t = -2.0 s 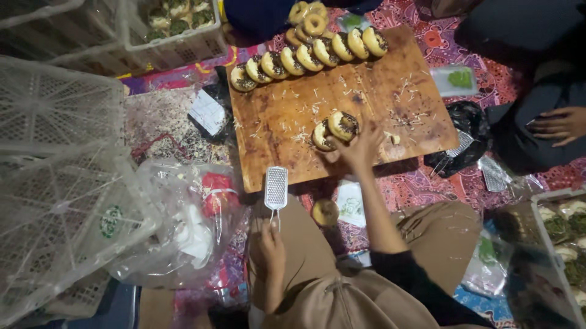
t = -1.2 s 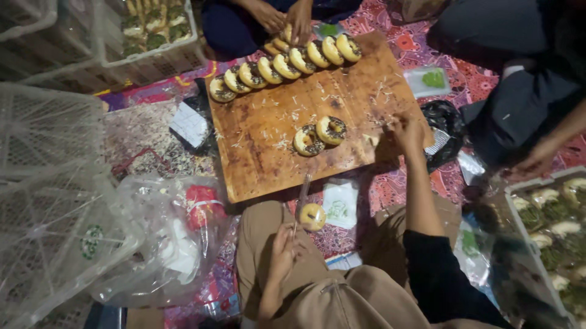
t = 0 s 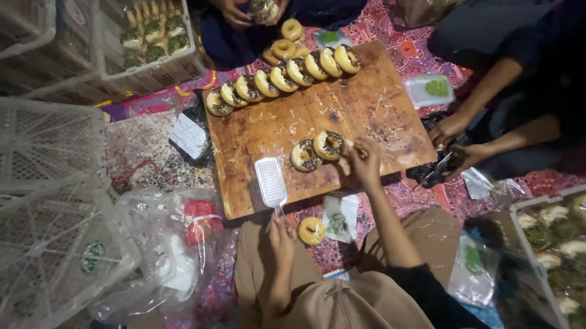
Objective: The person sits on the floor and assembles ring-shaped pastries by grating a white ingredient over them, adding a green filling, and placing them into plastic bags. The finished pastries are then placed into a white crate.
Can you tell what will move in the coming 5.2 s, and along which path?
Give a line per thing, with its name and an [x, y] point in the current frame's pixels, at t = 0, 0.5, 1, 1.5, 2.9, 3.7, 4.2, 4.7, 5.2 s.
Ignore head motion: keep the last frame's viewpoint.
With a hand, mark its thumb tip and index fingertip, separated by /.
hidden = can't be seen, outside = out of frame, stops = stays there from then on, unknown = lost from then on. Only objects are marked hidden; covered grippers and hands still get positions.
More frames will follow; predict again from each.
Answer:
small metal grater: [270, 182] [276, 197] [319, 163] [331, 211] [329, 161] [301, 161] stops
small piece of white cheese: [350, 144] [328, 168] [348, 166] [334, 206] hidden [305, 151] hidden hidden hidden
left hand: [279, 219]/[285, 208] [279, 233]/[284, 222] [312, 201]/[315, 189] [327, 234]/[334, 238] [332, 173]/[334, 177] [302, 177]/[306, 184] stops
right hand: [347, 150]/[350, 143] [330, 174]/[326, 158] [352, 170]/[351, 160] [340, 208]/[336, 201] [333, 146]/[329, 140] [310, 150]/[308, 144] [302, 151]/[298, 146] [302, 153]/[297, 150] [308, 152]/[300, 149]

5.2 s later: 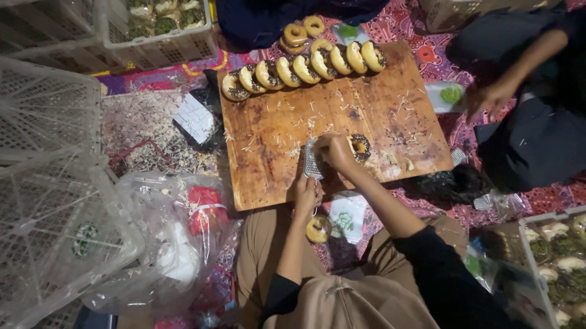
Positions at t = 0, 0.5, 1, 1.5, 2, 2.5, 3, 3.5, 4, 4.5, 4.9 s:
small metal grater: [312, 160] [312, 159] [310, 153] [324, 127] [333, 155] [309, 156] [311, 156] [297, 202] [272, 165] [275, 169] [275, 169]
left hand: [314, 176]/[316, 179] [314, 175]/[316, 179] [312, 168]/[313, 172] [326, 141]/[326, 148] [334, 167]/[335, 171] [310, 169]/[312, 174] [311, 172]/[312, 178] [294, 221]/[298, 223] [281, 190]/[264, 181] [314, 268]/[304, 255] [349, 238]/[333, 220]
right hand: [322, 151]/[315, 148] [324, 155]/[316, 152] [320, 144]/[315, 140] [342, 116]/[337, 111] [346, 147]/[341, 144] [320, 148]/[314, 144] [324, 150]/[315, 146] [369, 181]/[363, 172] [376, 201]/[375, 198] [345, 220]/[349, 205] [353, 229]/[351, 228]

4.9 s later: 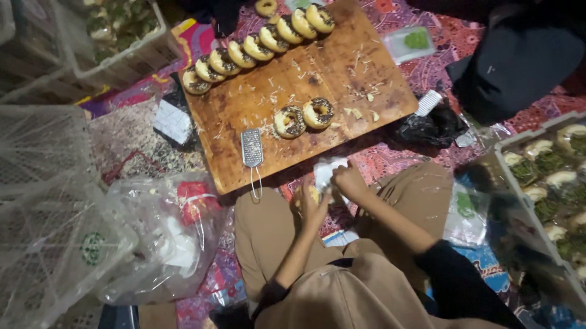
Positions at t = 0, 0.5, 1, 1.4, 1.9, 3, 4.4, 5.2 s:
ring pastry with chocolate sprinkles: [318, 113] [318, 113] [318, 113] [328, 95] [332, 77] [313, 168] [332, 194] [295, 240]
clear plastic bag with green logo: [333, 181] [358, 172] [295, 163] [263, 175] [261, 151] [311, 167] [332, 194] [295, 240]
left hand: [330, 191]/[313, 178] [358, 168]/[342, 154] [283, 159]/[287, 153] [249, 166]/[253, 164] [241, 151]/[256, 140] [318, 171]/[326, 160] [332, 210]/[331, 202] [280, 244]/[273, 246]
right hand: [338, 184]/[337, 183] [364, 178]/[357, 170] [306, 179]/[303, 155] [324, 108]/[343, 70] [322, 94]/[357, 53] [337, 174]/[352, 142] [348, 205]/[347, 196] [312, 239]/[316, 246]

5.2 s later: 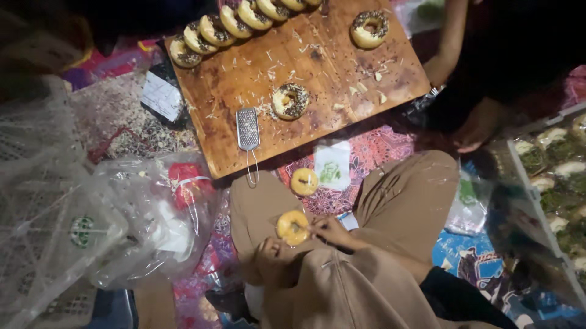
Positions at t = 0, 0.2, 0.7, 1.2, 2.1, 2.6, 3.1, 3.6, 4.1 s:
ring pastry with chocolate sprinkles: [293, 227] [302, 198] [302, 188] [302, 179] stops
ring pastry with chocolate sprinkles: [290, 101] [290, 101] [290, 101] [290, 101] [314, 79] [306, 118] [289, 157] [311, 167] hidden
clear plastic bag with green logo: [293, 227] [302, 198] [302, 188] [302, 179] stops
clear plastic bag with green logo: [331, 168] [331, 168] [332, 167] [366, 156] [230, 189] [243, 147] [281, 156] [307, 167] hidden
left hand: [278, 231]/[271, 233] [288, 205]/[283, 208] [323, 189]/[310, 164] [368, 182]/[375, 173] [215, 187]/[220, 181] [218, 152]/[238, 130] [266, 154]/[273, 133] [300, 169]/[293, 156] [342, 202]/[339, 195]
right hand: [310, 225]/[314, 231] [328, 180]/[331, 182] [333, 162]/[332, 161] [353, 176]/[351, 155] [316, 107]/[339, 64] [300, 136]/[333, 83] [292, 182]/[314, 126] [326, 174]/[337, 144] [355, 195]/[346, 185]

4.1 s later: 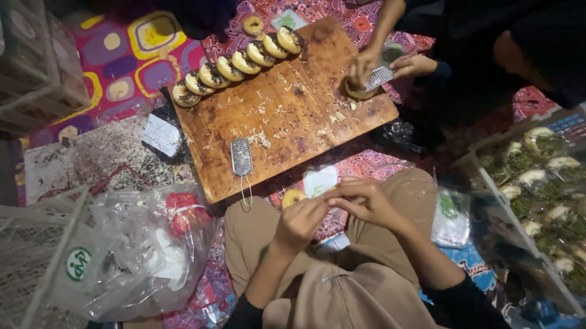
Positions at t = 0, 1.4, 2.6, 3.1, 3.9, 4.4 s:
ring pastry with chocolate sprinkles: [293, 198] [293, 198] [308, 203] [465, 242] outside outside
ring pastry with chocolate sprinkles: hidden [314, 239] outside outside hidden hidden
ring pastry in clear wrapper: hidden hidden hidden [400, 231] [359, 219] [394, 230]
clear plastic bag with green logo: [293, 198] [293, 198] [308, 203] [465, 242] outside outside
clear plastic bag with green logo: hidden [314, 238] outside outside hidden hidden
left hand: [325, 210]/[322, 203] [290, 242]/[287, 241] [319, 214]/[306, 183] [412, 221]/[416, 224] [345, 190]/[375, 206] [380, 212]/[395, 225]
right hand: [335, 202]/[328, 193] [329, 249]/[320, 230] outside [455, 256]/[469, 234] outside [420, 240]/[426, 210]

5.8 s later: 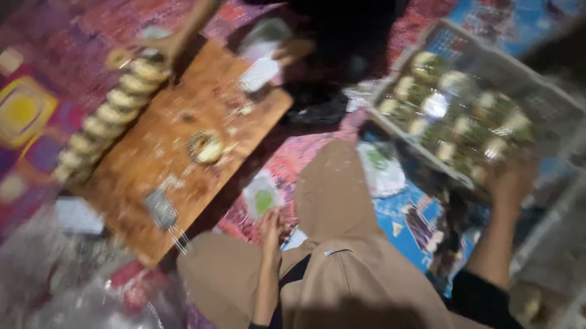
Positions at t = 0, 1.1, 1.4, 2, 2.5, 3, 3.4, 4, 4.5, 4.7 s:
ring pastry with chocolate sprinkles: [205, 148] [205, 148] [205, 148] [200, 148] [205, 207] [187, 208] [189, 207] [255, 250] [235, 242] [209, 233]
clear plastic bag with green logo: [263, 197] [259, 197] [279, 188] [162, 249] [192, 211] [182, 208] [189, 206] [259, 247] [238, 240] [212, 231]
left hand: [275, 213]/[280, 212] [248, 210]/[240, 208] [276, 205]/[270, 195] [128, 265]/[137, 244] [165, 230]/[169, 205] [168, 225]/[173, 199] [187, 213]/[192, 195] [239, 230]/[240, 232] [210, 247]/[207, 233] [208, 250]/[184, 237]
right hand: [484, 164]/[506, 151] [268, 204]/[267, 202] [263, 203]/[251, 181] [190, 168]/[204, 130] [209, 228]/[206, 169] [192, 230]/[196, 178] [209, 228]/[196, 231] [224, 243]/[212, 237] [276, 201]/[262, 188] [249, 232]/[234, 208]

